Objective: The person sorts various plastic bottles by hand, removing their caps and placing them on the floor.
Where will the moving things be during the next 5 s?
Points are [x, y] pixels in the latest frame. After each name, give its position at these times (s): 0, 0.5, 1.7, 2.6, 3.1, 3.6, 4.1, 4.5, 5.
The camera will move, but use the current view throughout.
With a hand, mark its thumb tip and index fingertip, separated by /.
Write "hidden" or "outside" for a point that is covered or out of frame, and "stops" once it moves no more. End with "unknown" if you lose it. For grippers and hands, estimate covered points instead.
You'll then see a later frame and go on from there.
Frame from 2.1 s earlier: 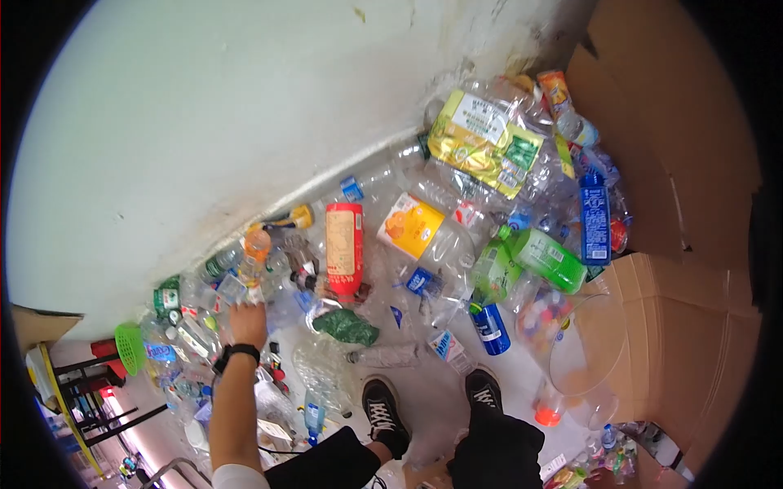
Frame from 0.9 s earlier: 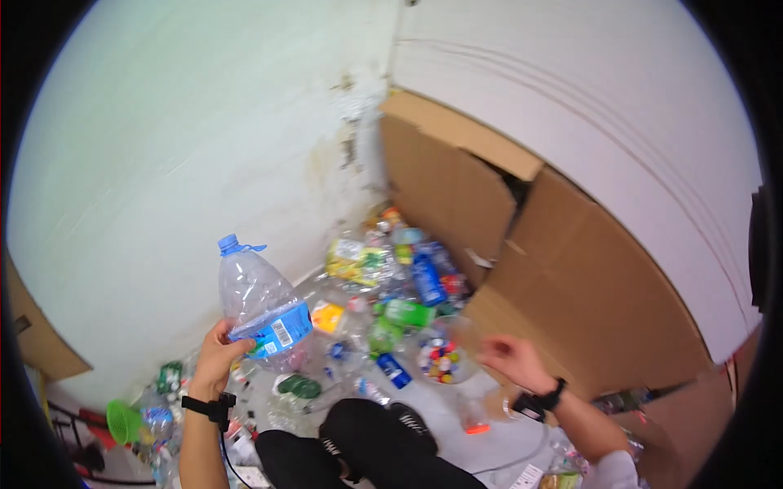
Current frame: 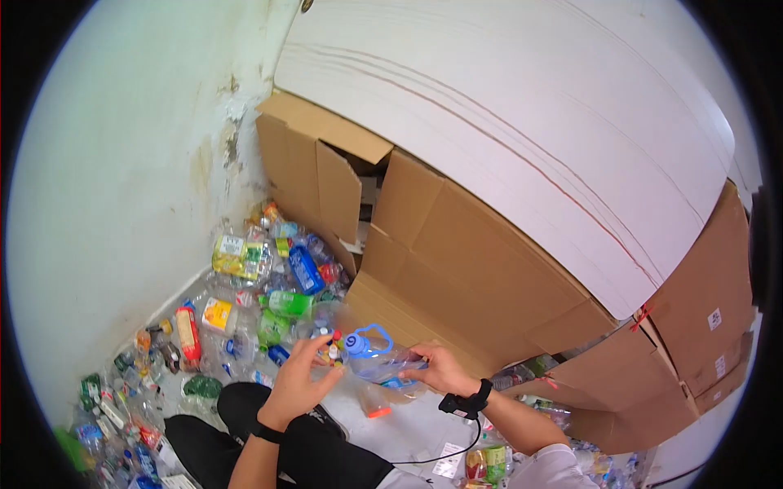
large clear water jug with blue label and handle: [385, 364] [406, 390] [414, 395] [430, 393] [451, 388] [449, 379] [447, 377] [446, 377] [438, 379]
blue water jug cap: [352, 344] [370, 381] hidden hidden hidden hidden hidden hidden hidden
left hand: [345, 374]/[333, 340] [372, 388]/[370, 365] [379, 386]/[376, 383] [341, 344]/[325, 319] [336, 365]/[321, 342] [337, 369]/[323, 348] stops
right hand: [401, 377]/[402, 359] [418, 403]/[421, 389] [426, 405]/[428, 391] [448, 404]/[451, 393] [467, 392]/[467, 384] [456, 373]/[456, 370] [448, 370]/[450, 367] [446, 369]/[448, 368] [452, 381]/[456, 372]

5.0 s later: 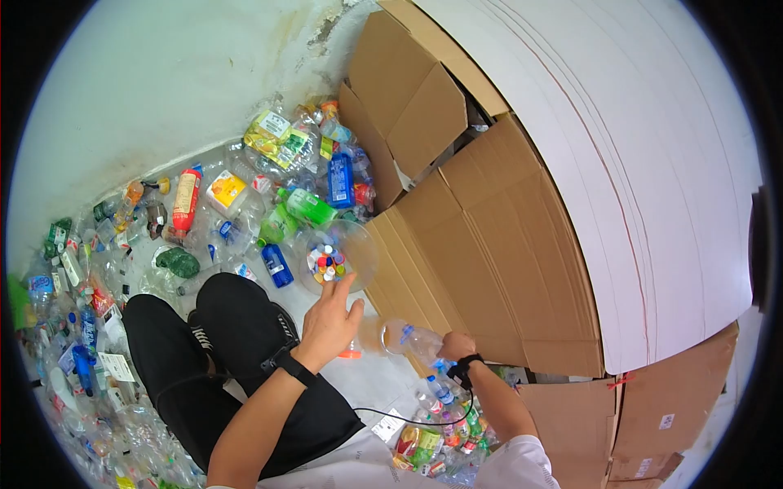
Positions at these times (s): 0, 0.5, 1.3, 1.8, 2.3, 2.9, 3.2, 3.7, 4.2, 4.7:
large clear water jug with blue label and handle: [425, 346] [374, 224] hidden hidden hidden hidden hidden hidden [247, 219] [247, 219]
left hand: [360, 304]/[352, 276] [367, 325]/[365, 286] [223, 365]/[199, 323] unknown
right hand: [440, 354]/[446, 347] [390, 243]/[398, 227] [401, 359]/[399, 356] unknown

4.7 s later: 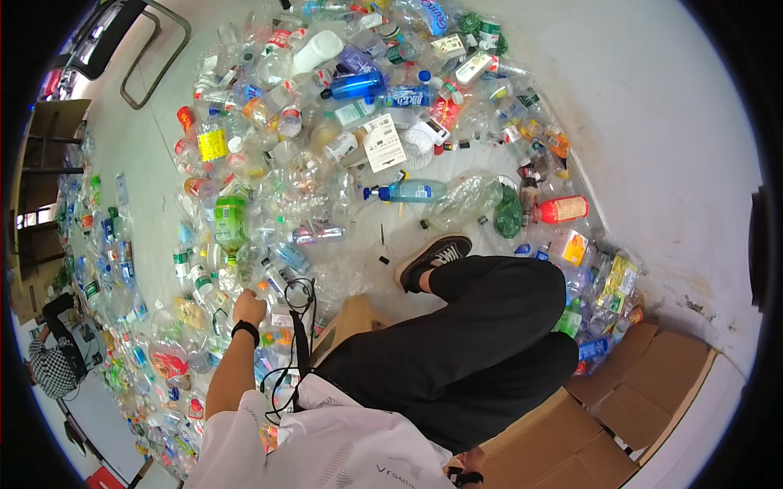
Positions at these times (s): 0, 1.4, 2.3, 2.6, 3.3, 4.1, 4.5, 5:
clear square plastic container with pale label: hidden hidden [247, 223] [387, 138] [566, 160] [588, 297] stops
left hand: [262, 302]/[254, 295] [282, 332]/[273, 313] [252, 264]/[233, 234] [409, 216]/[408, 155] [611, 285]/[636, 235] [617, 300]/[624, 259] [309, 248]/[300, 224] [268, 290]/[255, 288]
right hand: [472, 443]/[463, 446] [463, 459]/[471, 452] [474, 431]/[472, 431] [492, 432]/[494, 431] [434, 435]/[434, 437] [427, 440]/[425, 436] [437, 447]/[431, 449] [464, 447]/[462, 447]

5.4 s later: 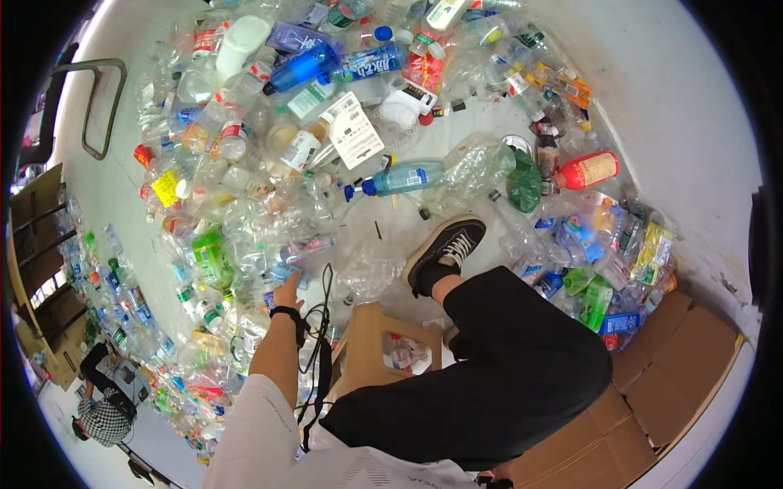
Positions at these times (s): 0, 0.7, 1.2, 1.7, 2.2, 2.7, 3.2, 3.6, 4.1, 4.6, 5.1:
small water bottle with light blue label: [284, 273] [289, 281] [322, 279] [686, 464] outside [564, 476] [552, 473] [547, 468] [537, 472] [534, 469] [541, 464]
light blue bottle cap: hidden [275, 269] [332, 223] hidden [614, 482] [579, 461] [571, 485] [566, 476] [554, 481] [552, 477] [556, 461]
left hand: [299, 271]/[295, 282] [304, 292]/[302, 298] [338, 309]/[294, 277] [655, 476]/[686, 449] [580, 487]/[606, 479] outside/[592, 488] [564, 487]/[574, 485] [559, 479]/[569, 476] [547, 484]/[557, 481] [545, 481]/[556, 475] [553, 468]/[556, 457]
right hand: [464, 363]/[466, 359] [427, 277]/[431, 277] [544, 432]/[547, 429] [619, 488]/[637, 470] outside/[600, 479] [549, 474]/[563, 471] [535, 474]/[553, 470] [531, 470]/[548, 464] [524, 473]/[542, 466] [518, 473]/[535, 463] [525, 466]/[543, 461]

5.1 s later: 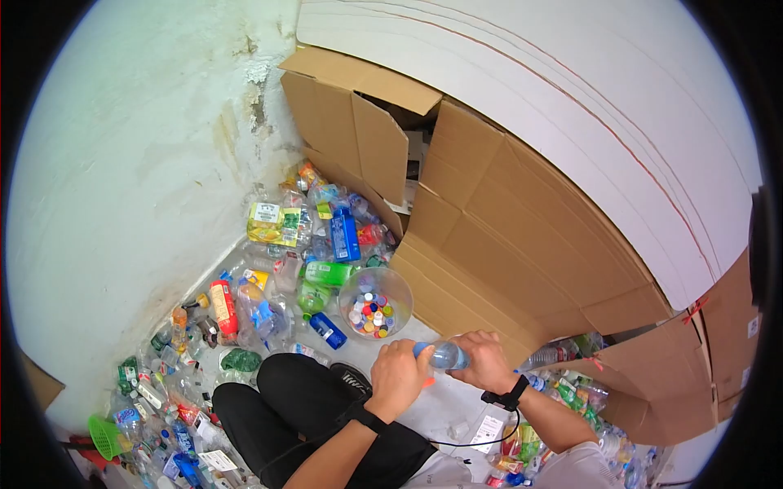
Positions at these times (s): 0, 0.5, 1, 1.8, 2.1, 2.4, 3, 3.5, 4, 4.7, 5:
small water bottle with light blue label: [445, 356] [451, 361] [445, 356] [442, 358] [443, 359] [477, 360] [493, 355] [495, 350] [494, 350] [457, 349] [335, 168]
light blue bottle cap: [421, 351] [431, 357] [420, 351] [414, 337] [412, 331] hidden hidden hidden hidden hidden hidden
left hand: [432, 353]/[416, 352] [437, 366]/[433, 344] [431, 344]/[424, 341] [429, 346]/[427, 335] [420, 335]/[412, 317] [393, 319]/[373, 286] [388, 338]/[371, 311] [384, 341]/[366, 314] [380, 342]/[365, 315] [335, 363]/[311, 326] [256, 396]/[218, 358]
right hand: [453, 374]/[453, 344] [452, 383]/[442, 356] [450, 376]/[448, 346] [451, 377]/[448, 346] [456, 374]/[457, 346] [482, 378]/[489, 356] [497, 356]/[498, 350] [496, 352]/[496, 344] [497, 356]/[498, 347] [444, 372]/[453, 356] [344, 233]/[355, 177]

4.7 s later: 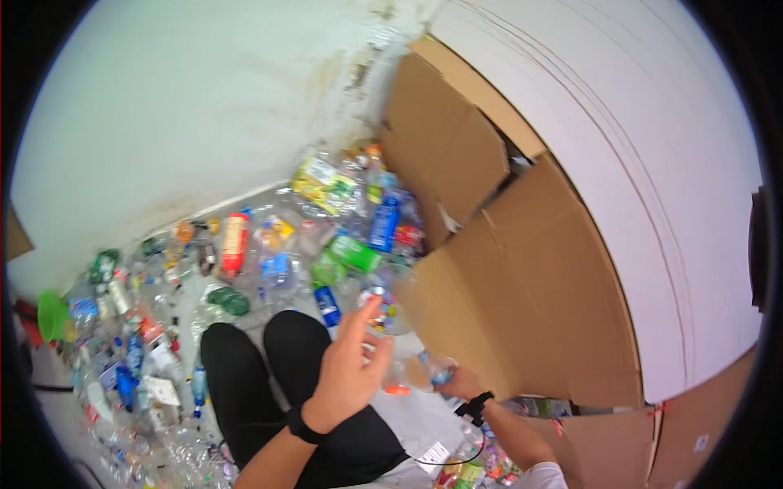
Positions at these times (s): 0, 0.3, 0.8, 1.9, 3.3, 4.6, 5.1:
small water bottle with light blue label: [437, 370] [405, 159] [353, 143] stops
drink bottle with dark blue label and blue cap: [135, 355] [135, 355] [135, 355] [135, 355] [146, 343] [431, 315] [420, 364]
left hand: [389, 345]/[380, 301] [309, 356]/[282, 300] [165, 428]/[142, 407] unknown
right hand: [436, 387]/[447, 375] [437, 226]/[473, 184] [430, 377]/[446, 350] unknown

